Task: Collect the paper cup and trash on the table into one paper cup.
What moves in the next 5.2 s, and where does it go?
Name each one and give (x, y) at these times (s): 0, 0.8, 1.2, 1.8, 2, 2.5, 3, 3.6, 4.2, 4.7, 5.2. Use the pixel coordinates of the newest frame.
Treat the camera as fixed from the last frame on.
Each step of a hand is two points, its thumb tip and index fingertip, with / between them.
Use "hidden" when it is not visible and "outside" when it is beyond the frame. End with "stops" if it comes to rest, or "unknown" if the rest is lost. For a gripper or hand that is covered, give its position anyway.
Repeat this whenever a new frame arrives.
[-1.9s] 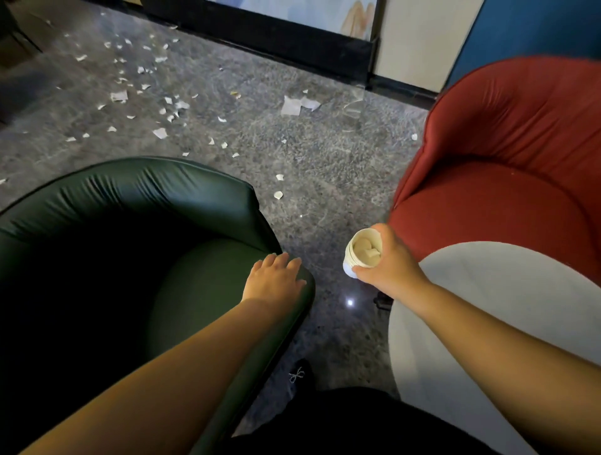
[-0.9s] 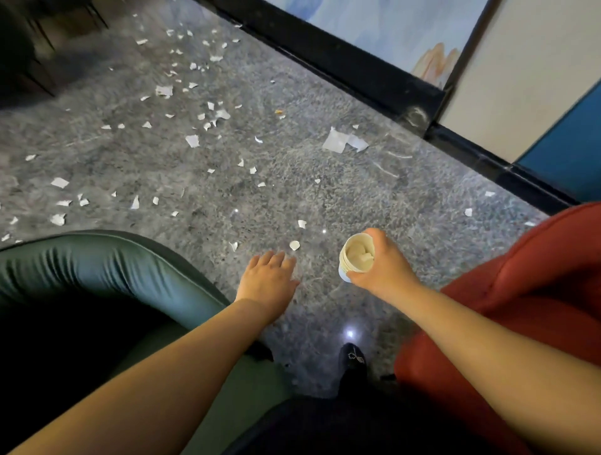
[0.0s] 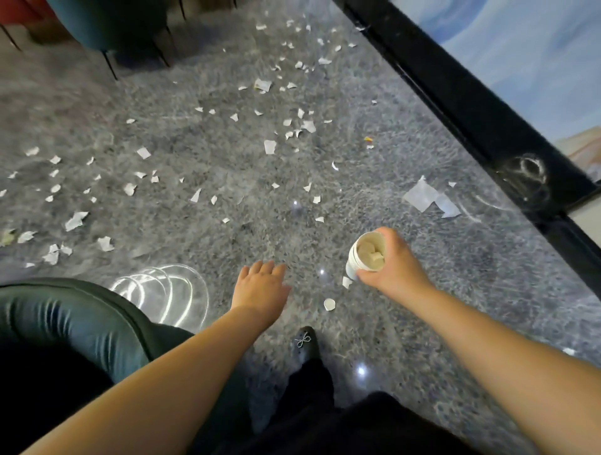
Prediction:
stack of white paper cups holding scraps: (365, 255) (296, 96) (272, 42) (226, 1) outside outside outside outside outside outside outside
left hand: (289, 279)/(284, 260) (245, 122)/(238, 116) (228, 72)/(220, 69) (188, 28)/(183, 26) (182, 14)/(177, 13) outside outside outside outside outside outside
right hand: (354, 272)/(371, 236) (291, 106)/(296, 82) (269, 49)/(272, 30) (224, 6)/outside outside outside outside outside outside outside outside

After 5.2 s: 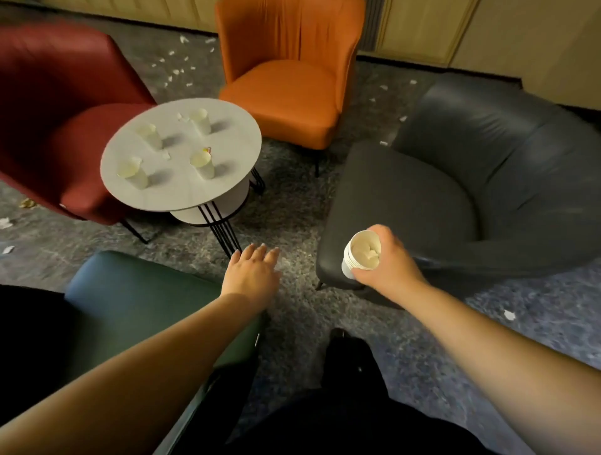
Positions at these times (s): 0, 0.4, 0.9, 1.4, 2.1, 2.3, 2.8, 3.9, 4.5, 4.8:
stack of white paper cups holding scraps: (361, 253) (322, 167) (261, 129) (233, 106) (222, 114) (219, 117) (192, 120) (182, 122) (202, 116) (211, 114)
white paper cup: (203, 164) (203, 164) (203, 164) (203, 164) (203, 164) (207, 161) (129, 133) (117, 126) (145, 119) (153, 121)
white paper cup: (150, 136) (150, 136) (150, 136) (150, 136) (150, 136) (150, 136) (150, 136) (150, 136) (150, 136) (167, 136)
left hand: (279, 266)/(276, 242) (250, 205)/(239, 191) (207, 166)/(198, 157) (192, 143)/(181, 135) (216, 166)/(200, 149) (211, 165)/(199, 150) (142, 136)/(115, 123) (132, 136)/(110, 120) (155, 133)/(140, 117) (162, 136)/(149, 120)
right hand: (351, 269)/(366, 233) (317, 182)/(321, 152) (256, 141)/(259, 115) (231, 119)/(229, 94) (222, 123)/(216, 105) (219, 127)/(215, 109) (190, 129)/(188, 111) (178, 131)/(182, 115) (197, 126)/(202, 109) (207, 124)/(212, 107)

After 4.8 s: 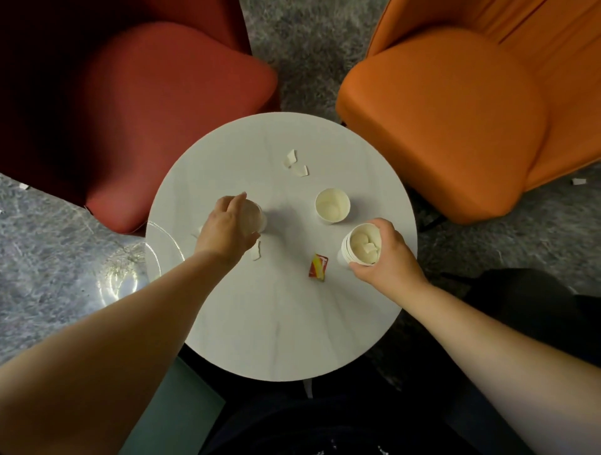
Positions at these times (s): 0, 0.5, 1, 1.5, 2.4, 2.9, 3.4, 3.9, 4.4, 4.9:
stack of white paper cups holding scraps: (362, 245) (378, 233) (398, 213) (342, 188) (327, 208) stops
white paper cup: (251, 218) (317, 192) (336, 205) (321, 200) hidden hidden hidden hidden hidden hidden
white paper cup: (262, 220) (335, 200) hidden hidden hidden hidden hidden hidden hidden hidden
red and yellow wrapper: (318, 267) (318, 267) (318, 267) (318, 267) (318, 267) (318, 267) (318, 267) (318, 267) (320, 268) (277, 200)
small white paper scrap: (256, 250) (256, 250) (256, 250) (256, 250) (256, 250) (251, 246) (273, 218) (328, 202) hidden hidden
left hand: (257, 235)/(241, 192) (328, 214)/(304, 167) (331, 229)/(325, 183) (250, 236)/(246, 216) (254, 251)/(257, 231) (256, 245)/(241, 248) (274, 216)/(272, 217) (288, 218)/(288, 211) (316, 273)/(316, 250) (268, 204)/(275, 202)
right hand: (347, 265)/(366, 224) (365, 252)/(383, 213) (385, 232)/(409, 186) (330, 213)/(345, 159) (321, 230)/(324, 182) (321, 231)/(323, 182) (320, 230)/(324, 179) (320, 229)/(324, 180) (320, 229)/(325, 180) (315, 228)/(326, 177)

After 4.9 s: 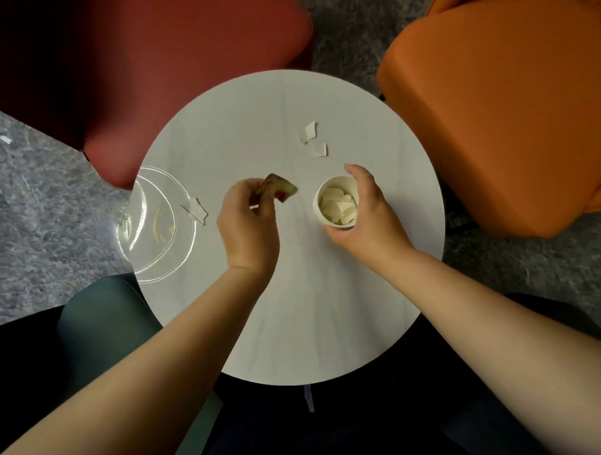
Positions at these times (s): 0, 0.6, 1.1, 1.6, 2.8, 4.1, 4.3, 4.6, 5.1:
stack of white paper cups holding scraps: (336, 203) (297, 193) (284, 194) (294, 194) (362, 154) (366, 166) (363, 166) (357, 167) (375, 179)
red and yellow wrapper: (277, 188) (293, 196) (280, 197) (290, 195) (352, 157) (355, 172) (352, 172) (346, 174) hidden
jagged white paper scrap: (196, 210) (196, 208) (196, 206) (250, 161) (360, 155) (366, 172) (365, 170) hidden hidden
curled white paper scrap: (308, 131) (308, 131) (308, 131) (308, 131) (311, 135) (356, 158) (355, 157) (354, 163) (366, 170)
square white paper scrap: (318, 149) (318, 149) (318, 149) (318, 149) (318, 149) (320, 153) (322, 145) (348, 128) (378, 179)
left hand: (267, 189)/(274, 190) (226, 202)/(221, 183) (200, 218)/(194, 202) (245, 152)/(245, 149) (307, 137)/(312, 128) (316, 154)/(317, 151) (317, 145)/(322, 150) (348, 127)/(355, 124) (286, 195)/(286, 175)
right hand: (322, 227)/(346, 165) (284, 223)/(302, 164) (270, 223)/(289, 165) (275, 217)/(299, 166) (346, 179)/(370, 131) (347, 191)/(373, 142) (346, 190)/(372, 142) (339, 193)/(365, 139) (356, 207)/(382, 154)

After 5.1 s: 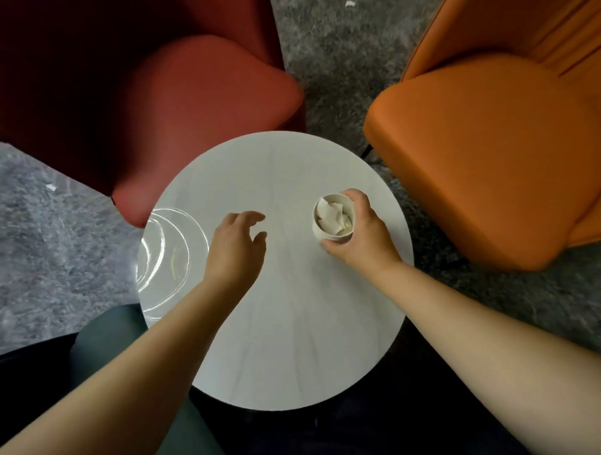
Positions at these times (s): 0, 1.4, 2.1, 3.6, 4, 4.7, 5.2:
stack of white paper cups holding scraps: (333, 218) (496, 98) outside outside outside outside outside
left hand: (260, 231)/(261, 215) (389, 176)/(369, 149) (450, 26)/outside outside outside outside outside
right hand: (319, 241)/(339, 197) (475, 128)/(500, 62) outside outside outside outside outside

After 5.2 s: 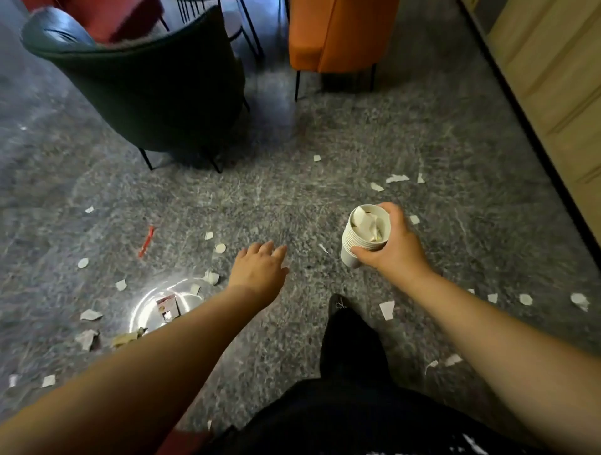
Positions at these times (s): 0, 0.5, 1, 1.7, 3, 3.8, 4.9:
stack of white paper cups holding scraps: (365, 234) (342, 99) (304, 40) outside outside outside outside
left hand: (287, 265)/(284, 242) (285, 141)/(278, 128) (262, 70)/(257, 62) (271, 4)/outside outside outside outside
right hand: (350, 252)/(372, 210) (333, 116)/(345, 79) (296, 53)/(306, 24) outside outside outside outside

